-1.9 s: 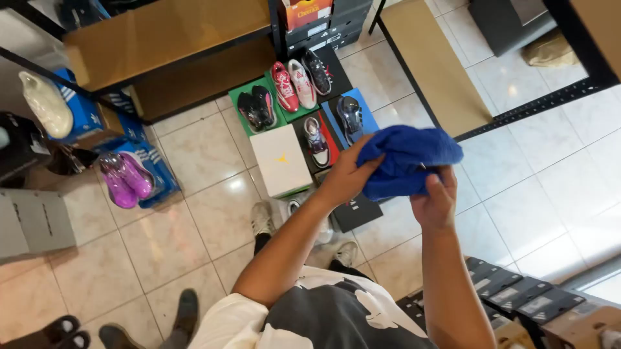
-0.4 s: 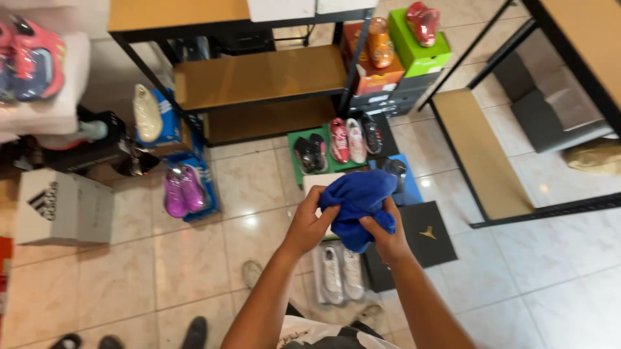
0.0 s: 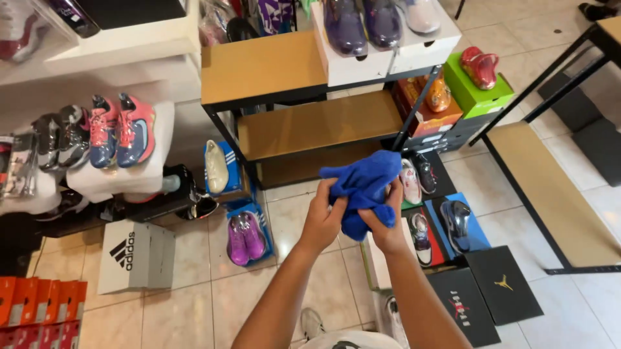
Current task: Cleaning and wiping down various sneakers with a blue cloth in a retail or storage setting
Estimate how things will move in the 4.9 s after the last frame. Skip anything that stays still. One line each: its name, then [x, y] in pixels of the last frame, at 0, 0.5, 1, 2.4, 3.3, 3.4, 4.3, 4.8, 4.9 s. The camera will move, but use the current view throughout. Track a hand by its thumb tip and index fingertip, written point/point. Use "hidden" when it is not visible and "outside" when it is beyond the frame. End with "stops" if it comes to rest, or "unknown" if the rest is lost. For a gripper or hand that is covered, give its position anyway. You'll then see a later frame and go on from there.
blue cloth: [364, 192] [391, 76] [409, 89] [481, 247] outside outside outside outside outside
left hand: [343, 192]/[344, 182] [332, 50]/[335, 42] [336, 22]/[319, 22] [482, 232]/[487, 226] outside outside outside outside outside
right hand: [364, 208]/[390, 171] [389, 82]/[405, 69] [420, 90]/[425, 86] [471, 250]/[485, 259] outside outside outside outside outside

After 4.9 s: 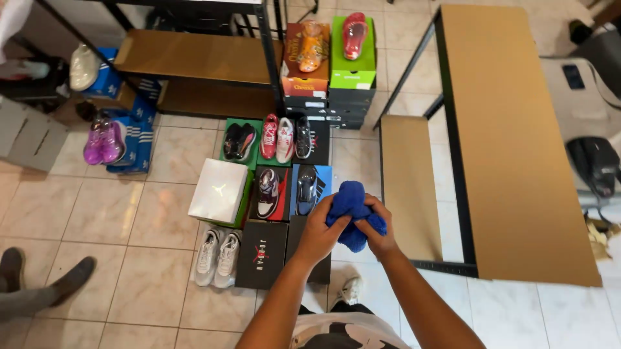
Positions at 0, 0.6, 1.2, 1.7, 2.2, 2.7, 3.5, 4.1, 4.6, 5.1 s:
blue cloth: [351, 214] [319, 186] [295, 182] [299, 215] [302, 215] [300, 213] [309, 212] [312, 207] [291, 202] [209, 275]
blue Nike shoebox: [310, 190] [310, 190] [310, 190] [314, 193] [317, 196] [320, 199] [326, 191] [335, 190] [324, 185] [259, 220]
blue and black plastic-wrapped sneaker: [307, 189] [307, 189] [307, 189] [307, 189] [312, 189] [313, 193] [318, 187] [329, 186] [316, 177] [242, 215]
left hand: [348, 215]/[344, 195] [307, 189]/[312, 173] [290, 174]/[288, 169] [293, 198]/[288, 196] [300, 200]/[293, 197] [300, 198]/[293, 195] [309, 198]/[302, 192] [314, 191]/[306, 187] [291, 181]/[284, 175] [215, 238]/[223, 218]
right hand: [354, 218]/[359, 207] [324, 192]/[326, 181] [327, 163]/[325, 158] [317, 193]/[323, 193] [324, 205]/[328, 202] [340, 210]/[338, 212] [335, 195]/[336, 196] [351, 201]/[348, 203] [348, 199]/[344, 205] [288, 210]/[288, 213]

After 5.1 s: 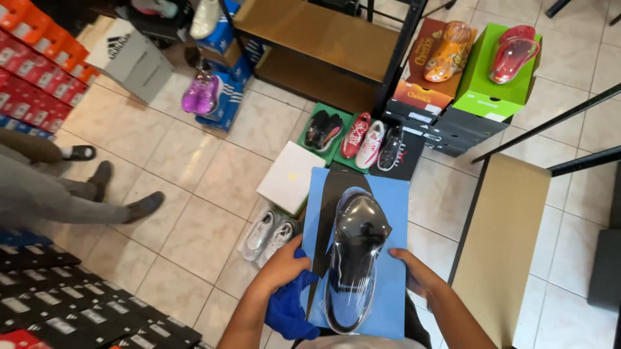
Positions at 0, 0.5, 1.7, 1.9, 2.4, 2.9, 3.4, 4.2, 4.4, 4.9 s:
blue cloth: [290, 303] outside [36, 251] outside outside [56, 21] outside outside outside outside
blue Nike shoebox: [355, 252] [310, 286] [153, 209] [120, 177] [85, 116] [150, 23] outside outside outside outside
blue and black plastic-wrapped sneaker: [355, 257] [294, 313] [110, 207] [76, 170] [44, 98] [123, 1] outside outside outside outside
left hand: [309, 263]/[317, 236] [249, 331]/[257, 287] [61, 211]/[93, 185] [21, 169]/[63, 144] outside/[33, 78] outside outside outside outside outside
right hand: [391, 251]/[382, 247] [348, 274]/[342, 268] [191, 206]/[199, 213] [160, 178]/[171, 185] [120, 118]/[136, 128] [176, 19]/[184, 38] outside outside outside outside

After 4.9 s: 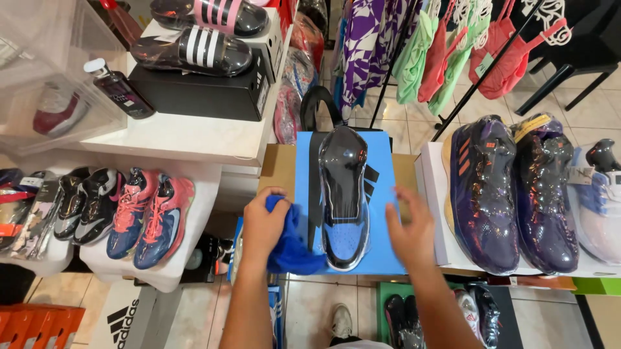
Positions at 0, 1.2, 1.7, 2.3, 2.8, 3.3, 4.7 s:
blue cloth: [289, 245] [379, 208] [326, 290] outside outside outside outside
blue and black plastic-wrapped sneaker: [343, 196] [338, 209] [282, 288] outside outside outside [352, 337]
left hand: [285, 201]/[288, 192] [320, 206]/[307, 180] [270, 271]/[301, 263] [272, 326]/[319, 322] outside [327, 345]/[355, 339] outside/[329, 331]
right hand: [389, 203]/[395, 188] [379, 210]/[398, 187] [322, 302]/[344, 272] outside outside outside outside

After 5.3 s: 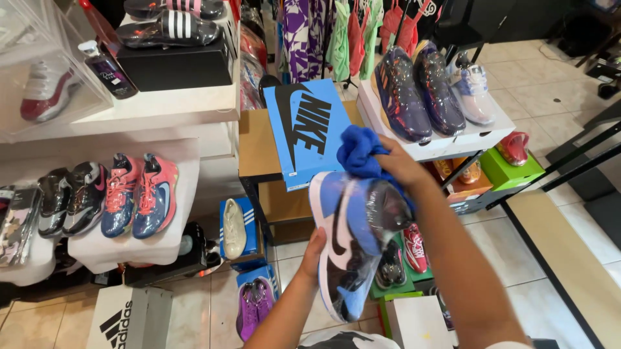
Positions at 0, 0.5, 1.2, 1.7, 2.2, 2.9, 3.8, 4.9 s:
blue cloth: [364, 155] [384, 182] [360, 204] [348, 255] [346, 258] [370, 247] [382, 219] [399, 206]
blue and black plastic-wrapped sneaker: [354, 240] [340, 231] [326, 226] [313, 205] [307, 206] [317, 224] [343, 240] [357, 264]
left hand: [323, 229]/[338, 215] [312, 217]/[332, 210] [310, 205]/[340, 197] [295, 203]/[331, 196] [285, 210]/[308, 191] [293, 214]/[328, 200] [315, 235]/[307, 199] [334, 245]/[349, 221]
right hand: [366, 163]/[356, 145] [379, 191]/[395, 175] [356, 230]/[367, 212] [339, 293]/[323, 295] [350, 295]/[332, 285] [368, 269]/[379, 246] [371, 241]/[383, 218] [402, 194]/[390, 184]

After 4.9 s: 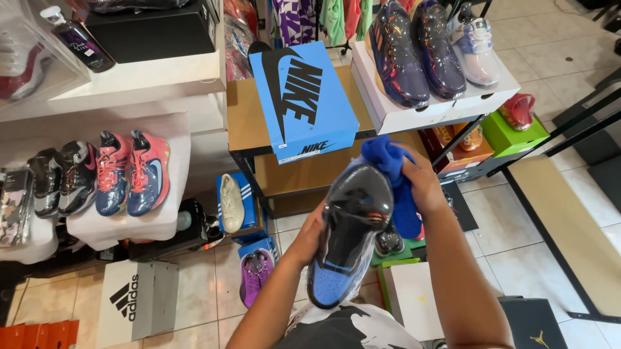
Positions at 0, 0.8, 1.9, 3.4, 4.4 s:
blue cloth: [392, 173] [378, 182] [352, 199] [348, 179] [345, 219]
blue and black plastic-wrapped sneaker: [349, 233] [351, 256] [320, 209] [305, 192] [310, 210]
left hand: [325, 214]/[342, 190] [332, 233]/[345, 210] [289, 199]/[301, 189] [304, 198]/[307, 186] [281, 198]/[305, 189]
right hand: [395, 160]/[383, 150] [361, 175]/[369, 181] [351, 209]/[353, 191] [291, 206]/[294, 204] [338, 199]/[321, 181]

